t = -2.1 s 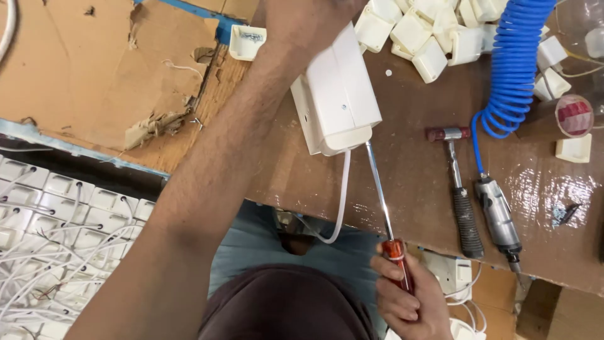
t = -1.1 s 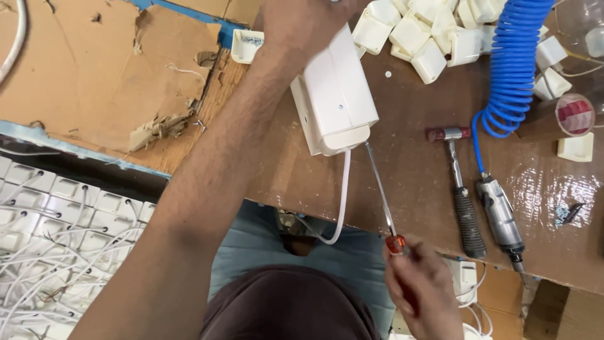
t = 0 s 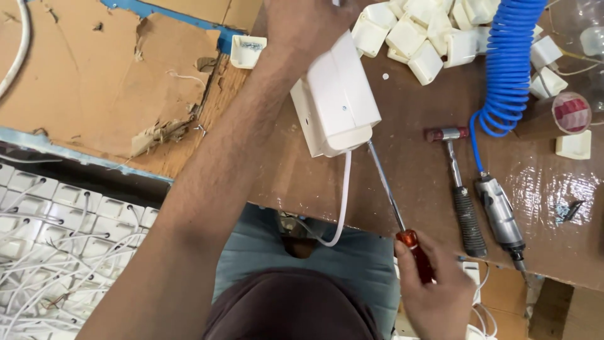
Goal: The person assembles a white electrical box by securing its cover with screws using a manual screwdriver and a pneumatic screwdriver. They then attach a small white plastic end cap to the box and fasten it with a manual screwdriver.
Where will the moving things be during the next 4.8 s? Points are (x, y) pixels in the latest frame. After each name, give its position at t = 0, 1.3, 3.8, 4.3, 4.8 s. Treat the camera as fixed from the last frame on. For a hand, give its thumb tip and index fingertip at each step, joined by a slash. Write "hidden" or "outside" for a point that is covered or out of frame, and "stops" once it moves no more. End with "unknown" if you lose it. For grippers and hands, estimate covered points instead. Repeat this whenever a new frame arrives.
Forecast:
red-handled screwdriver: (403, 231) (363, 247) (364, 235) (381, 176) (381, 176)
right hand: (401, 244)/(408, 236) (362, 260)/(372, 246) (372, 246)/(368, 242) (356, 136)/(339, 145) (351, 122)/(331, 133)

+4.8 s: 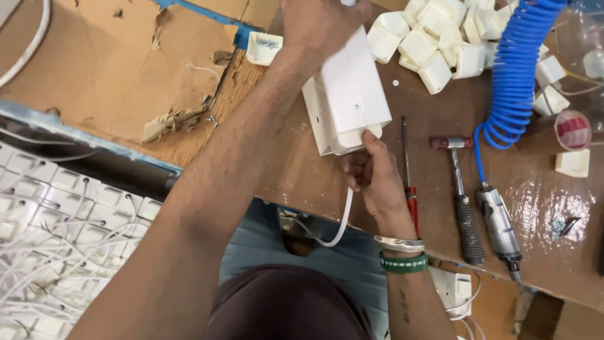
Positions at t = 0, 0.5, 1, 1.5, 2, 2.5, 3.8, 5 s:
white electrical box with cable: (346, 90) (285, 72) (315, 118) (273, 141) (302, 211) (366, 266) outside (386, 320)
left hand: (368, 7)/(352, 3) (295, 27)/outside (302, 116)/(250, 75) (228, 168)/(258, 142) (320, 158)/(330, 151) (304, 215)/(303, 197) outside outside
right hand: (370, 132)/(349, 142) (322, 170)/(325, 175) (349, 189)/(343, 185) (334, 312)/(340, 284) outside/(398, 291) outside outside outside

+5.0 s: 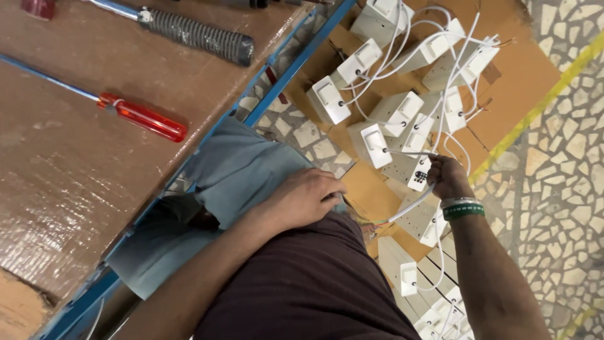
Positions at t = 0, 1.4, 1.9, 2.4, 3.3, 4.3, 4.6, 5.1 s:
white electrical box with cable: hidden hidden outside outside outside (49, 292) (43, 284) (41, 297)
small red-faced mallet: (137, 15) (137, 15) (137, 15) (137, 15) (137, 15) (137, 15) (137, 15) (225, 67)
left hand: (340, 201)/(341, 195) (274, 232)/(269, 217) outside outside outside outside outside (107, 291)/outside
right hand: (438, 156)/(432, 157) (299, 143)/(291, 141) (192, 224)/(184, 219) (160, 249)/(160, 242) outside (127, 169)/(85, 151) (88, 187)/(67, 158) (234, 100)/(219, 65)

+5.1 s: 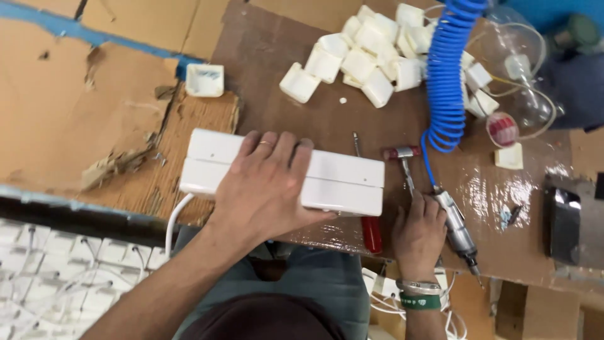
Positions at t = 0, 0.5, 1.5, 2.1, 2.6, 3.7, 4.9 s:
white electrical box with cable: (283, 178) (285, 174) (296, 172) (287, 174) (291, 172) (287, 169) (289, 165)
small red-faced mallet: (412, 192) (458, 160) (241, 150) (436, 182) (423, 226) (406, 218) (392, 208)
left hand: (329, 216)/(298, 144) (326, 216)/(299, 145) (326, 216)/(299, 149) (328, 214)/(299, 146) (333, 212)/(305, 143) (329, 212)/(304, 141) (134, 156)/(129, 158)
right hand: (401, 206)/(417, 190) (449, 170)/(461, 147) (329, 142)/(301, 97) (418, 184)/(409, 193) (413, 208)/(399, 223) (392, 210)/(395, 214) unknown

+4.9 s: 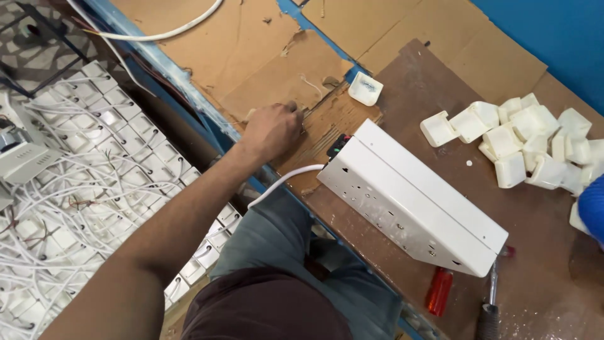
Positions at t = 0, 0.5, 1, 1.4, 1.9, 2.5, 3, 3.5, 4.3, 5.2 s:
small metal screw: hidden hidden (437, 289) (441, 289) (437, 289) (526, 256) (511, 255) hidden hidden hidden
left hand: (298, 124)/(293, 123) (321, 176)/(319, 173) (427, 291)/(439, 266) (431, 291)/(440, 266) (428, 290)/(442, 270) (515, 256)/(564, 229) (494, 251)/(544, 229) (498, 258)/(525, 215) (488, 257)/(524, 219) (489, 256)/(530, 226)

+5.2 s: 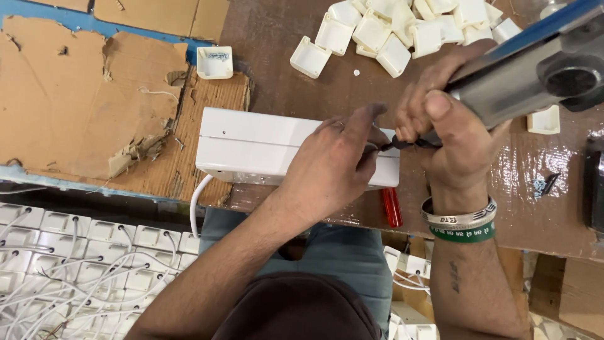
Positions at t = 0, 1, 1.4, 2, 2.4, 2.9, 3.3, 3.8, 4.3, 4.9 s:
silver pneumatic screwdriver with blue coiled hose: (510, 87) (497, 85) (479, 68) (463, 138) (452, 169) (429, 169) (441, 166) (441, 166) (390, 177) (319, 163)
left hand: (368, 158)/(380, 110) (364, 155)/(378, 111) (360, 147)/(370, 100) (139, 169)/(131, 156) (150, 156)/(148, 151) (150, 163)/(144, 143) (156, 168)/(142, 138) (158, 159)/(153, 151) (165, 147)/(154, 147) (226, 223)/(222, 203)
right hand: (433, 99)/(434, 83) (408, 107)/(415, 94) (405, 90)/(404, 96) (463, 143)/(468, 138) (461, 167)/(459, 160) (435, 160)/(426, 119) (451, 149)/(440, 132) (454, 151)/(442, 128) (395, 146)/(382, 140) (327, 132)/(310, 105)

